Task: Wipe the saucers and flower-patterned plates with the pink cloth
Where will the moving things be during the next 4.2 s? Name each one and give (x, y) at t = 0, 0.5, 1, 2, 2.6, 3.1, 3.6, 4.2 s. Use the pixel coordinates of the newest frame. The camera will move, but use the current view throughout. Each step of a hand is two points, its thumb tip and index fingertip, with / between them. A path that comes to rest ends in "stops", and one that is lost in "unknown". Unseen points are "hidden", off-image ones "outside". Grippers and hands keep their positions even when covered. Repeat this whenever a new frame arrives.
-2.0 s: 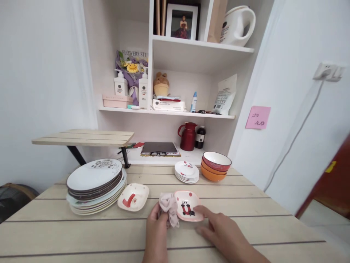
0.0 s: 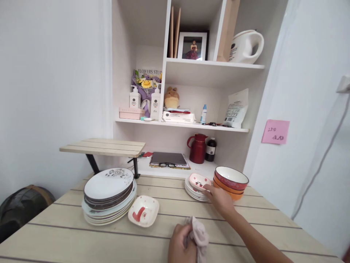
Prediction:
pink cloth: (199, 235) (200, 235) (201, 235) hidden (163, 212) (166, 212) (195, 226) (185, 218)
cream square saucer with red design: (144, 211) (144, 211) (144, 211) (162, 208) (207, 215) (200, 227) stops
right hand: (205, 191)/(203, 191) (205, 189)/(202, 187) (208, 192)/(202, 184) (167, 198)/(167, 195) (214, 231)/(202, 205) (202, 217)/(192, 214) (207, 210)/(189, 212) (207, 211)/(189, 222)

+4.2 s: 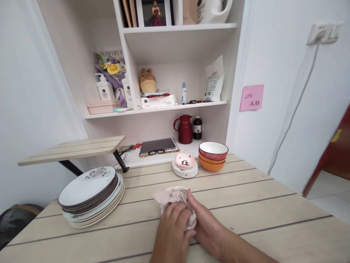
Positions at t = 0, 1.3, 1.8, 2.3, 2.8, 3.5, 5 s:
pink cloth: (171, 199) (175, 203) (169, 199) (177, 205) (168, 203) (181, 210) (168, 202)
cream square saucer with red design: (180, 203) (185, 205) (183, 199) (190, 210) (181, 201) (191, 220) (186, 210)
left hand: (189, 232)/(195, 215) (204, 234)/(198, 216) (189, 219)/(190, 212) (214, 260)/(200, 226) (192, 219)/(190, 213) (197, 238)/(195, 220) (171, 206)/(172, 197)
right hand: (188, 189)/(174, 202) (191, 184)/(177, 188) (193, 187)/(175, 188) (190, 183)/(177, 207) (193, 192)/(175, 188) (188, 198)/(178, 196) (188, 190)/(180, 194)

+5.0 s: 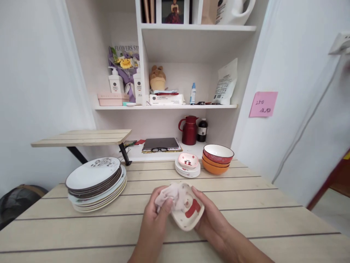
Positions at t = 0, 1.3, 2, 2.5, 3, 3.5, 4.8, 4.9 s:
pink cloth: (171, 197) (191, 214) (191, 218) (194, 213) (187, 211) (193, 216) (204, 231) (198, 225)
cream square saucer with red design: (186, 207) (179, 196) (185, 200) (181, 198) (187, 212) (180, 200) (192, 207) (188, 203)
left hand: (174, 200)/(175, 192) (185, 215)/(189, 203) (202, 232)/(192, 212) (187, 214)/(189, 201) (197, 223)/(198, 223) (186, 214)/(190, 211) (199, 225)/(202, 221) (193, 219)/(197, 217)
right hand: (191, 188)/(182, 190) (194, 197)/(182, 192) (194, 185)/(182, 200) (191, 190)/(183, 189) (194, 186)/(180, 203) (189, 197)/(181, 188) (194, 183)/(178, 192) (199, 180)/(181, 184)

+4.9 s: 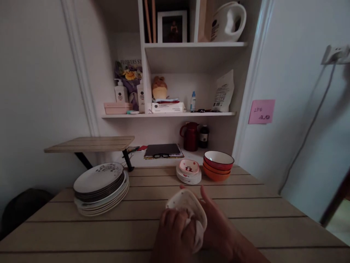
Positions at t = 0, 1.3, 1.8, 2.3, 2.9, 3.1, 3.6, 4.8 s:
pink cloth: (197, 231) (195, 221) (202, 233) (202, 229) (179, 214) (190, 218) hidden (173, 186)
cream square saucer with red design: (187, 209) (183, 210) (189, 210) (185, 209) (174, 202) (177, 206) (177, 251) (181, 237)
left hand: (193, 225)/(196, 223) (204, 240)/(198, 218) (196, 232)/(201, 226) (209, 249)/(202, 224) (177, 217)/(177, 205) (185, 219)/(188, 211) (177, 220)/(180, 220) (167, 186)/(169, 186)
right hand: (198, 186)/(181, 190) (189, 196)/(175, 198) (203, 186)/(186, 184) (193, 194)/(180, 191) (196, 196)/(180, 189) (188, 198)/(177, 195) (197, 189)/(183, 188) (186, 219)/(180, 215)

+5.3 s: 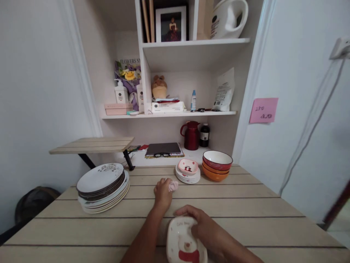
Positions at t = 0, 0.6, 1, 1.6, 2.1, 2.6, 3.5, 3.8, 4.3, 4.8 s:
pink cloth: (173, 186) (165, 195) (158, 197) (181, 198) (182, 203) (167, 203) (161, 210) (167, 212) (161, 211) (163, 212)
cream square saucer with red design: (186, 242) (182, 207) (174, 212) (185, 207) (183, 207) (180, 200) (180, 204) (187, 212) (178, 203) (186, 207)
left hand: (170, 188)/(173, 184) (178, 204)/(171, 191) (167, 203)/(160, 191) (187, 231)/(187, 204) (184, 222)/(189, 217) (186, 222)/(189, 209) (185, 222)/(188, 214) (195, 234)/(199, 222) (184, 222)/(188, 211) (191, 231)/(196, 219)
right hand: (195, 235)/(179, 216) (186, 205)/(185, 186) (176, 203)/(171, 195) (190, 190)/(182, 191) (190, 187)/(174, 194) (182, 213)/(186, 184) (184, 206)/(188, 182) (189, 204)/(180, 193) (185, 199)/(179, 194) (191, 189)/(179, 193)

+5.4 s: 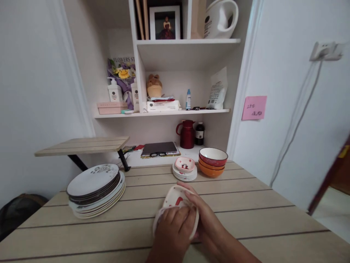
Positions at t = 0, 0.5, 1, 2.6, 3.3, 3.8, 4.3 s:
pink cloth: (160, 216) (153, 218) (186, 226) (173, 201) (183, 184) (182, 190) (171, 216)
cream square saucer with red design: (180, 208) (186, 213) (191, 195) (176, 207) (179, 208) (168, 202) (168, 211)
left hand: (196, 227)/(196, 212) (181, 216)/(184, 218) (174, 211)/(177, 197) (173, 203)/(177, 204) (168, 202)/(175, 197) (160, 212)/(159, 198) (169, 205)/(173, 202)
right hand: (187, 191)/(180, 183) (190, 211)/(178, 192) (195, 193)/(192, 178) (179, 206)/(171, 201) (188, 191)/(181, 188) (185, 196)/(181, 194) (169, 218)/(162, 212)

